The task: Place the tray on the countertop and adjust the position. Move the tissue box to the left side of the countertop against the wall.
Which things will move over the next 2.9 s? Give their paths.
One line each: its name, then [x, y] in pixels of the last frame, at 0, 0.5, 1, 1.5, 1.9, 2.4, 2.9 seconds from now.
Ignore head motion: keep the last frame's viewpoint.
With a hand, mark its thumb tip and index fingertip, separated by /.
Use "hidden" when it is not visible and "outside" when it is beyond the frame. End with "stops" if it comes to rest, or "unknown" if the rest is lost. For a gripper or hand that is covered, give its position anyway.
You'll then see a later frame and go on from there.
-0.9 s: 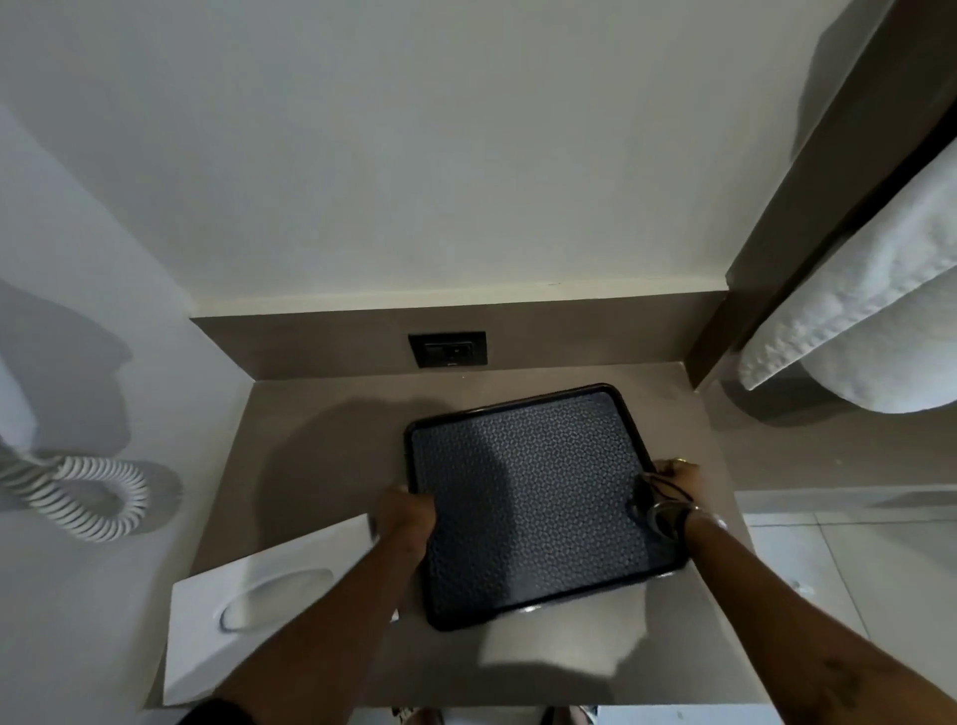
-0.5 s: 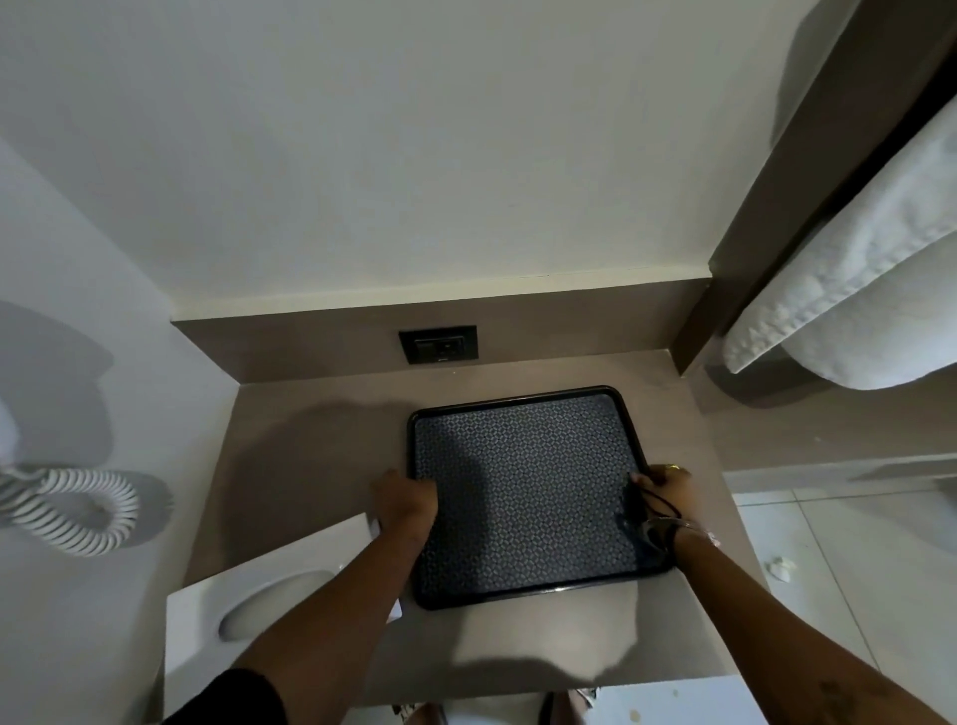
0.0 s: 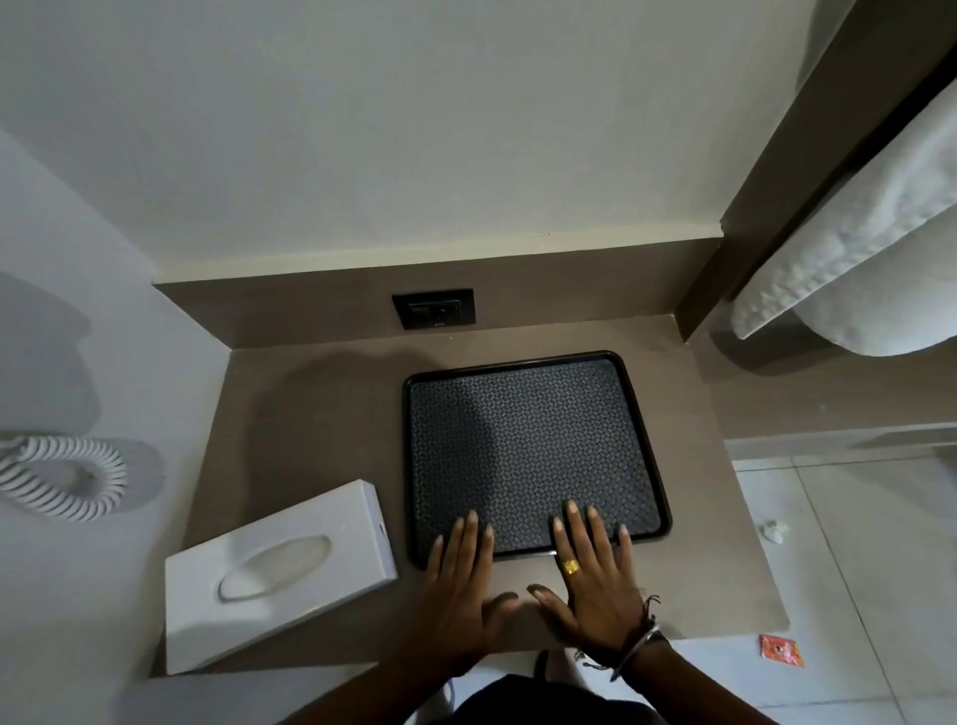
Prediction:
black rectangular tray: [529, 451] [520, 406] stops
white tissue box: [275, 571] [275, 571] [275, 571] [281, 565] [257, 489] [243, 435] [233, 422]
left hand: [514, 598]/[487, 537] [503, 531]/[474, 482] [451, 519]/[415, 442] [278, 652]/[265, 518] [293, 526]/[222, 446] [294, 440]/[204, 422] [301, 470]/[259, 417]
right hand: [534, 583]/[559, 529] [518, 524]/[543, 476] [476, 579]/[479, 508] [402, 623]/[418, 548] [408, 634]/[416, 548] [401, 630]/[416, 549] [400, 624]/[414, 548]

